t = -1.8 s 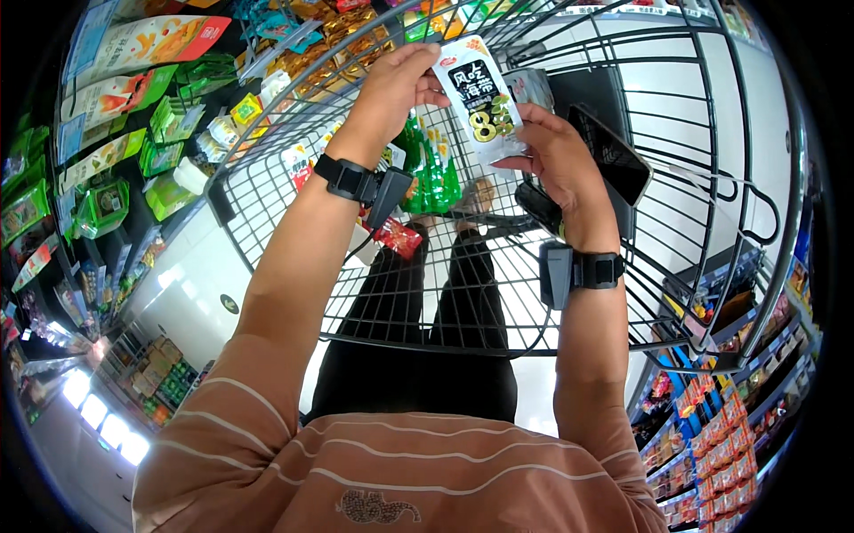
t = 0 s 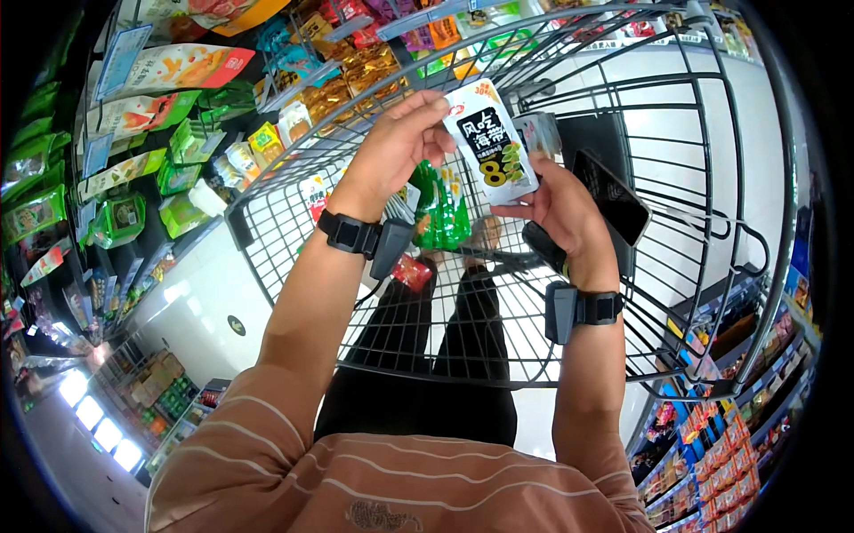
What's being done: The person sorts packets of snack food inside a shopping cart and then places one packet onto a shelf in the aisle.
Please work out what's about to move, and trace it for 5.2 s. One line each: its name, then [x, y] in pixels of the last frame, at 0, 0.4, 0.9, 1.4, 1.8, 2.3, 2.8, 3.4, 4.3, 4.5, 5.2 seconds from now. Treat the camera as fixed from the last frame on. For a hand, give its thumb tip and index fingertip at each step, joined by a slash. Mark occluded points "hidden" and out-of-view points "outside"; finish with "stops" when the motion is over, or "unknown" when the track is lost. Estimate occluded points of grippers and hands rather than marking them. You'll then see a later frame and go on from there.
white kelp snack packet: [490, 143] [480, 139] [504, 132] [538, 126] [546, 125] [555, 136] hidden hidden hidden hidden hidden
left hand: [440, 101]/[448, 102] [416, 83]/[451, 96] [447, 100]/[477, 88] [526, 113]/[529, 109] [531, 105]/[534, 102] [554, 116]/[558, 111] [510, 107]/[513, 94] [482, 142]/[479, 133] [468, 96]/[473, 97] [467, 98]/[473, 101] [452, 120]/[450, 131]
right hand: [533, 150]/[506, 157] [538, 155]/[527, 141] [557, 149]/[542, 133] [607, 130]/[583, 120] [612, 132]/[589, 122] [609, 135]/[588, 123] [607, 135]/[585, 125] [594, 133]/[571, 124] [521, 167]/[508, 160] [523, 163]/[510, 157] [547, 146]/[527, 140]

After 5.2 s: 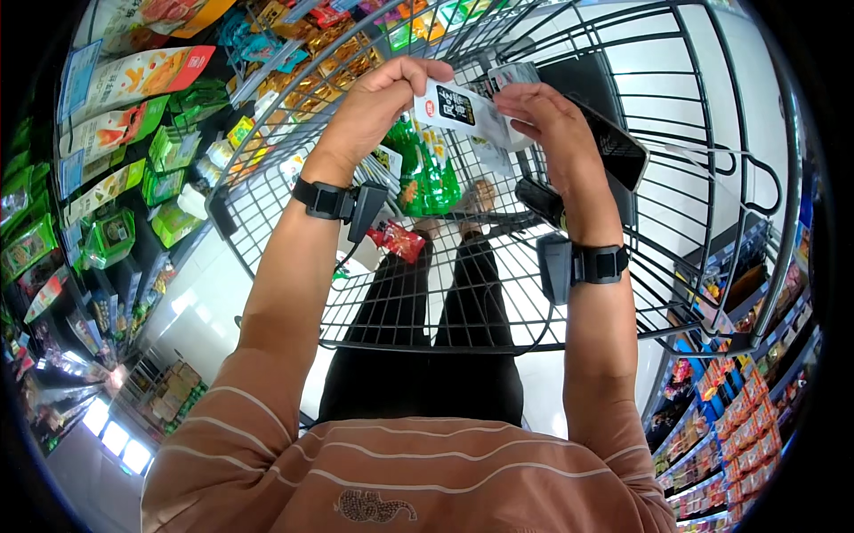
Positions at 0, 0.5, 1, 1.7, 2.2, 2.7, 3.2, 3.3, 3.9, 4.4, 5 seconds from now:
white kelp snack packet: [463, 113] [475, 89] [518, 86] hidden hidden hidden hidden hidden hidden hidden hidden
white kelp snack packet: [490, 151] [490, 151] [490, 151] [482, 131] [476, 138] [451, 114] [458, 113] [462, 111] [434, 110] [468, 90] [520, 90]
left hand: [420, 80]/[418, 90] [438, 70]/[448, 75] [495, 64]/[509, 62] [462, 95]/[460, 81] [452, 102]/[452, 103] [427, 55]/[434, 61] [420, 66]/[430, 64] [421, 66]/[430, 63] [404, 69]/[404, 72] [439, 67]/[452, 63] [508, 69]/[516, 72]
right hand: [525, 94]/[502, 91] [567, 84]/[546, 73] [571, 84]/[551, 72] [572, 86]/[551, 73] [557, 90]/[536, 81] [494, 115]/[484, 121] [498, 111]/[487, 111] [501, 107]/[488, 107] [468, 134]/[469, 119] [529, 90]/[520, 83] [571, 81]/[558, 68]

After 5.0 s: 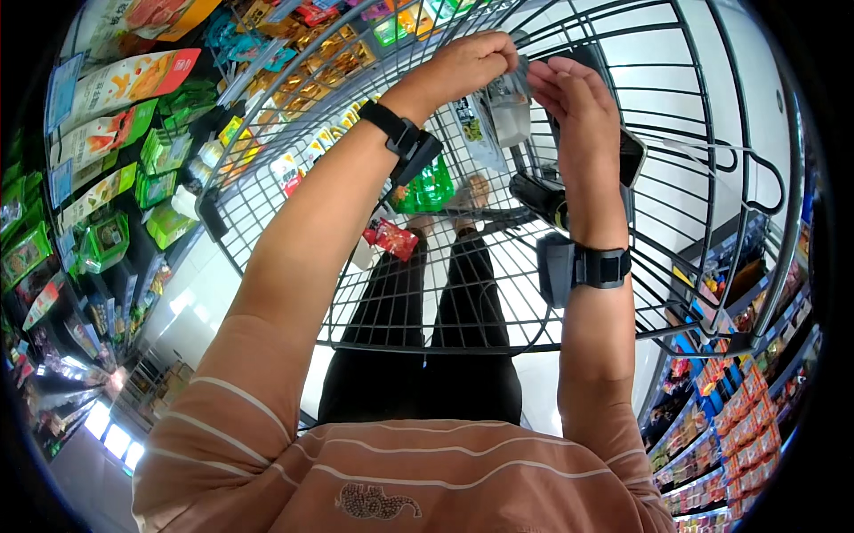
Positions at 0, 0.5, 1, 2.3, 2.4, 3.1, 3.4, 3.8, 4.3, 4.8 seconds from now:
white kelp snack packet: [475, 133] [475, 133] [468, 127] outside outside hidden outside [373, 532] [540, 132] hidden
white kelp snack packet: hidden hidden hidden hidden hidden hidden hidden hidden [510, 181] [485, 136]
left hand: [498, 61]/[507, 64] [455, 81]/[455, 64] [448, 99]/[444, 96] [392, 60]/[413, 58] [375, 83]/[401, 72] [173, 236]/[251, 152] [169, 274]/[258, 184] [399, 192]/[410, 184] [491, 106]/[489, 97] [456, 109]/[448, 83]
right hand: [563, 72]/[550, 59] [562, 72]/[546, 59] [554, 78]/[538, 66] [529, 92]/[450, 105] [538, 112]/[441, 118] [353, 329]/[365, 270] [349, 335]/[367, 271] [501, 253]/[488, 230] [574, 231]/[565, 206] [580, 229]/[561, 205]

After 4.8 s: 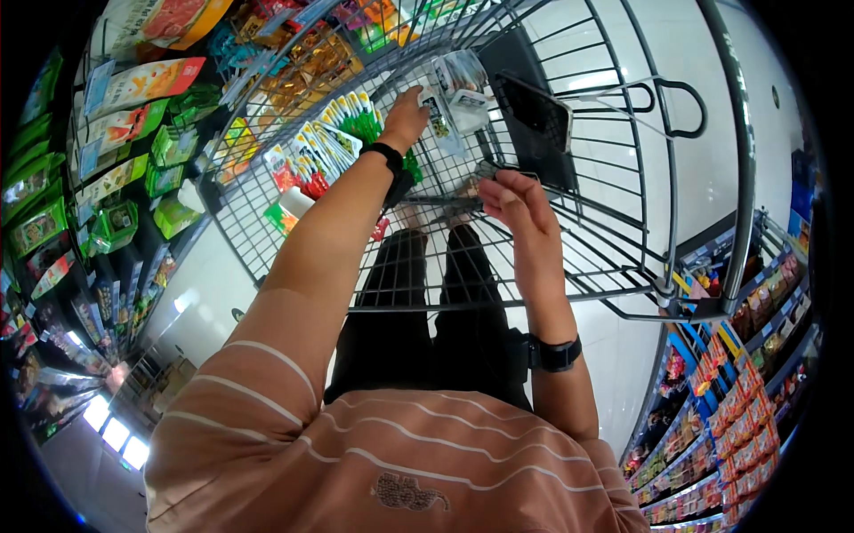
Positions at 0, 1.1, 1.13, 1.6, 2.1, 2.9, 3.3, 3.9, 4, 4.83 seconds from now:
white kelp snack packet: [438, 123] [304, 204] [284, 219] [144, 361] [152, 392] [276, 310] [450, 126] hidden hidden hidden
left hand: [426, 105]/[419, 82] [326, 100]/[334, 96] [316, 102]/[325, 97] [201, 160]/[230, 134] [212, 188]/[226, 166] [327, 158]/[334, 150] [447, 110]/[457, 106] [428, 108]/[424, 93] [432, 110]/[424, 89] [450, 112]/[436, 93]
right hand: [512, 191]/[498, 173] [478, 160]/[478, 145] [466, 160]/[465, 145] [352, 181]/[349, 169] [358, 203]/[350, 176] [467, 204]/[451, 179] [507, 207]/[491, 181] [512, 192]/[495, 175] [512, 196]/[494, 177] [505, 207]/[484, 184]

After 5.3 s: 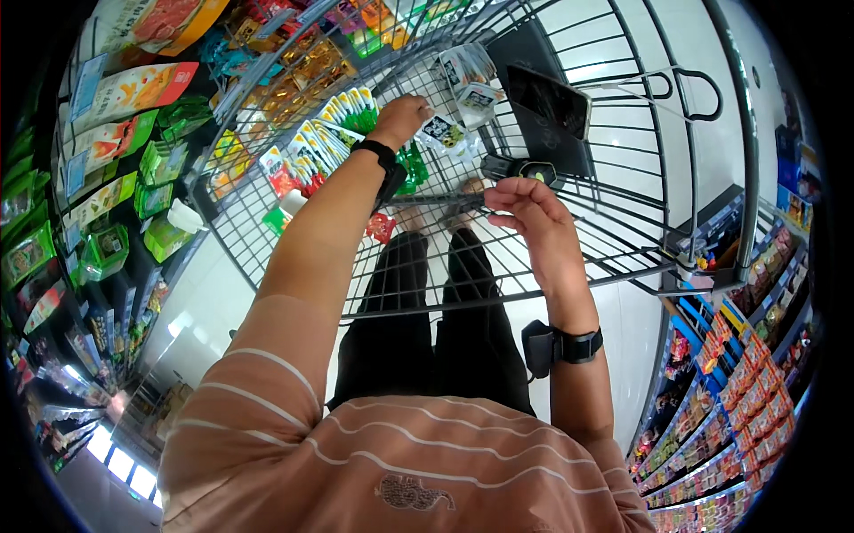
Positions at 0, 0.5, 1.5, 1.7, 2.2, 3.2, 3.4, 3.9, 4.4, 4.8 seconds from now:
white kelp snack packet: [444, 135] [397, 148] [363, 208] [383, 198] [457, 158] [496, 101] hidden hidden hidden hidden
white kelp snack packet: hidden hidden hidden hidden [451, 140] [451, 140] [451, 140] [448, 143] [454, 152] [402, 169]
left hand: [431, 107]/[422, 108] [355, 91]/[367, 99] [314, 162]/[321, 158] [321, 170]/[333, 171] [382, 128]/[397, 121] [462, 94]/[465, 85] [429, 115]/[423, 101] [423, 137]/[427, 118] [440, 132]/[440, 127] [360, 127]/[363, 120]
right hand: [520, 200]/[500, 182] [487, 167]/[486, 150] [484, 187]/[463, 167] [506, 181]/[489, 156] [540, 164]/[529, 139] [556, 185]/[543, 158] [558, 184]/[547, 158] [561, 189]/[546, 160] [557, 173]/[544, 157] [493, 161]/[478, 151]

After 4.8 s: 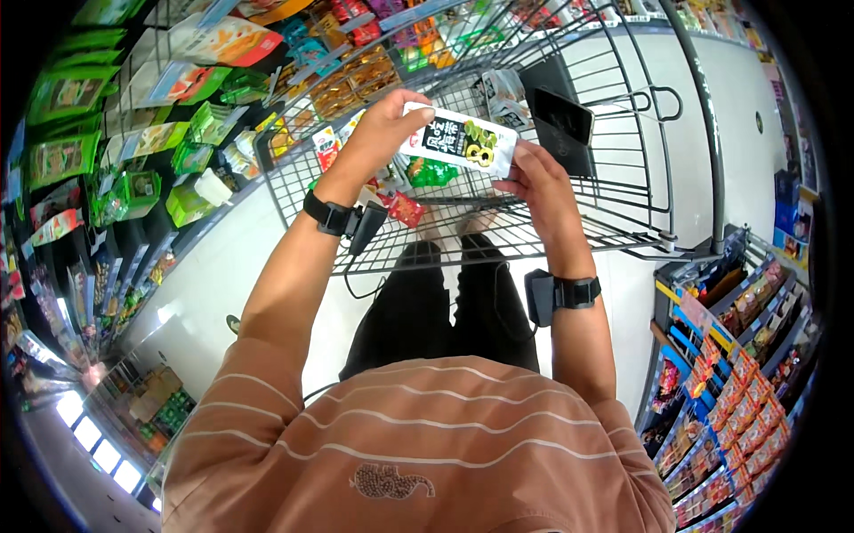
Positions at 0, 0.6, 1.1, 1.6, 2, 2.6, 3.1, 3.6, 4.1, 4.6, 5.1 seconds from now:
white kelp snack packet: [459, 140] [433, 146] [471, 150] [509, 115] [516, 115] hidden hidden hidden hidden hidden hidden
display box of kelp snack packets: [506, 99] [506, 99] [506, 99] [506, 99] [506, 99] [487, 111] [485, 112] [457, 97] [293, 263] [313, 354] [339, 421]
left hand: [430, 109]/[430, 106] [383, 131]/[388, 125] [410, 138]/[422, 141] [480, 113]/[483, 105] [499, 108]/[499, 102] [484, 122]/[471, 124] [471, 120]/[472, 127] [434, 128]/[447, 133] [289, 276]/[308, 258] [263, 416]/[200, 460] [326, 457]/[311, 476]
right hand: [521, 147]/[510, 143] [490, 156]/[480, 144] [523, 175]/[513, 148] [567, 179]/[557, 161] [572, 192]/[560, 172] [576, 187]/[563, 172] [572, 186]/[561, 172] [571, 148]/[554, 133] [350, 332]/[307, 237] [379, 402]/[309, 325] [436, 410]/[383, 335]

